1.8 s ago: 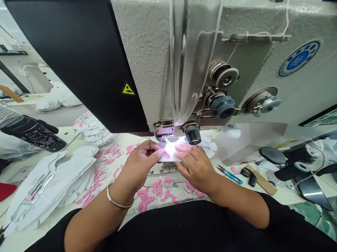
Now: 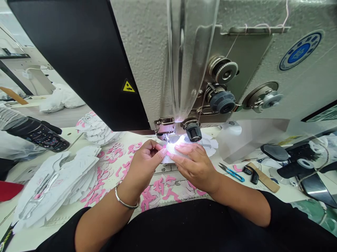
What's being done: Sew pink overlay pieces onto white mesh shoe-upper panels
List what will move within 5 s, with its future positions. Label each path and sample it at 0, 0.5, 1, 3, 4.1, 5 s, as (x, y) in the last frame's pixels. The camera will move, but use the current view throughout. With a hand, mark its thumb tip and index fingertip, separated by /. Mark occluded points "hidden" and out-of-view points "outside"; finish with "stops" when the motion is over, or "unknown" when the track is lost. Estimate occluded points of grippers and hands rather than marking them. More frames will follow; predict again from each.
white mesh shoe-upper panel: (185, 148) (186, 149) (183, 146) (174, 146) (178, 146) (176, 145)
curved pink overlay piece: (168, 153) (167, 152) (168, 146) hidden hidden hidden
left hand: (167, 149)/(162, 151) (166, 148)/(160, 148) (170, 145)/(165, 143) (168, 144)/(166, 141) (168, 144)/(166, 141) (163, 143)/(162, 143)

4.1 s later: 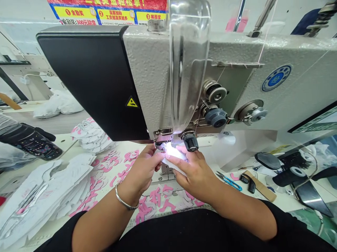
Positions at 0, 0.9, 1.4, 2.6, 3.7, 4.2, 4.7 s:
white mesh shoe-upper panel: (176, 155) (175, 153) (173, 152) (174, 172) (177, 166) (171, 164) (171, 165)
curved pink overlay piece: hidden hidden hidden (162, 185) (168, 199) (161, 181) (167, 191)
left hand: (167, 152)/(164, 149) (161, 151)/(160, 151) (161, 149)/(158, 151) (157, 148)/(155, 151) (144, 164)/(140, 173) (149, 169)/(146, 178) (154, 172)/(153, 178)
right hand: (179, 170)/(167, 156) (177, 164)/(172, 155) (182, 161)/(172, 152) (198, 167)/(179, 163) (192, 175)/(174, 173) (184, 184)/(177, 165) (181, 163)/(172, 158)

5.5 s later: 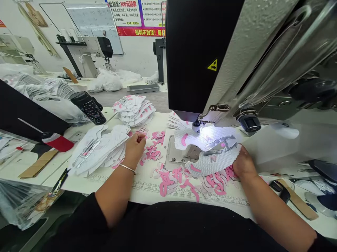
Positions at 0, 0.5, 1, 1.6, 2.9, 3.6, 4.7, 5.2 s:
left hand: (144, 139)/(144, 136) (146, 142)/(146, 139) (146, 141)/(146, 143) (145, 140)/(145, 142) (181, 155)/(177, 149) (196, 169)/(191, 163) (196, 173)/(191, 171) (182, 157)/(179, 157)

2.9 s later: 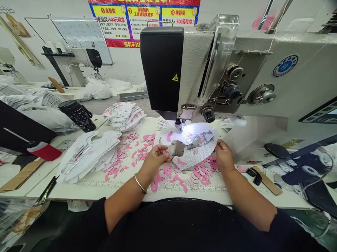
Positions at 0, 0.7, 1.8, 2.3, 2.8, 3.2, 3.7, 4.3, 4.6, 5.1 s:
white mesh shoe-upper panel: (193, 143) (193, 146) (192, 145) (193, 145) (188, 139) (183, 135) stops
curved pink overlay piece: (166, 154) hidden hidden (167, 156) (190, 140) (181, 136) (181, 138) stops
left hand: (169, 152)/(165, 148) (181, 163)/(178, 159) (182, 166)/(178, 165) (169, 154)/(167, 154) (156, 134)/(155, 127) (178, 135)/(175, 126) unknown
right hand: (213, 144)/(211, 143) (177, 162)/(180, 165) (183, 170)/(181, 170) (204, 154)/(202, 151) (199, 143)/(196, 145) (186, 138)/(186, 142) (186, 140)/(186, 144) (189, 141)/(189, 144) stops

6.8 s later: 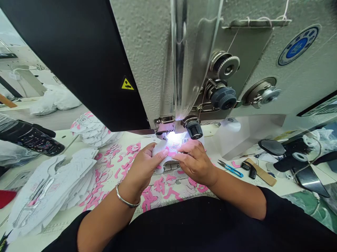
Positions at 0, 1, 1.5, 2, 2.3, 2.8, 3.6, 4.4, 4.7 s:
curved pink overlay piece: hidden hidden hidden (187, 169) (187, 169) (187, 169) (187, 169) (182, 170) (179, 170)
curved pink overlay piece: (171, 154) (168, 151) (168, 149) (168, 143) (169, 143) (169, 143) (167, 142) hidden hidden
left hand: (169, 151)/(167, 148) (168, 148)/(167, 147) (169, 146)/(167, 147) (169, 142)/(167, 145) (169, 143)/(167, 143) (169, 143)/(168, 142) (168, 144)/(166, 144) (167, 142)/(165, 143) (166, 142)/(165, 141)
right hand: (182, 158)/(172, 156) (180, 157)/(171, 154) (182, 155)/(171, 151) (183, 147)/(174, 148) (183, 148)/(174, 147) (182, 148)/(173, 146) stops

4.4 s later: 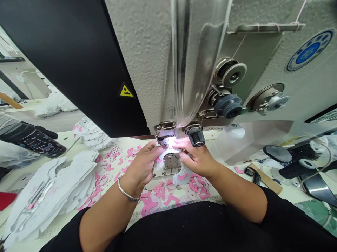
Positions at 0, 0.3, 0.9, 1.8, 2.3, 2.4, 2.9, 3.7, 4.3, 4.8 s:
white mesh shoe-upper panel: (171, 152) (171, 152) (173, 153) (173, 154) (174, 156) (174, 156) (175, 157) (174, 157) (176, 162) (177, 163)
left hand: (168, 147)/(166, 147) (167, 146)/(165, 145) (170, 160)/(172, 152) (168, 157)/(168, 150) stops
right hand: (182, 152)/(175, 150) (181, 152)/(174, 149) (180, 155)/(173, 149) (178, 157)/(174, 154) (180, 154)/(175, 152) (180, 154)/(174, 151) (179, 157)/(173, 151) (176, 163)/(170, 152) (176, 157)/(174, 150) (177, 156)/(172, 150)

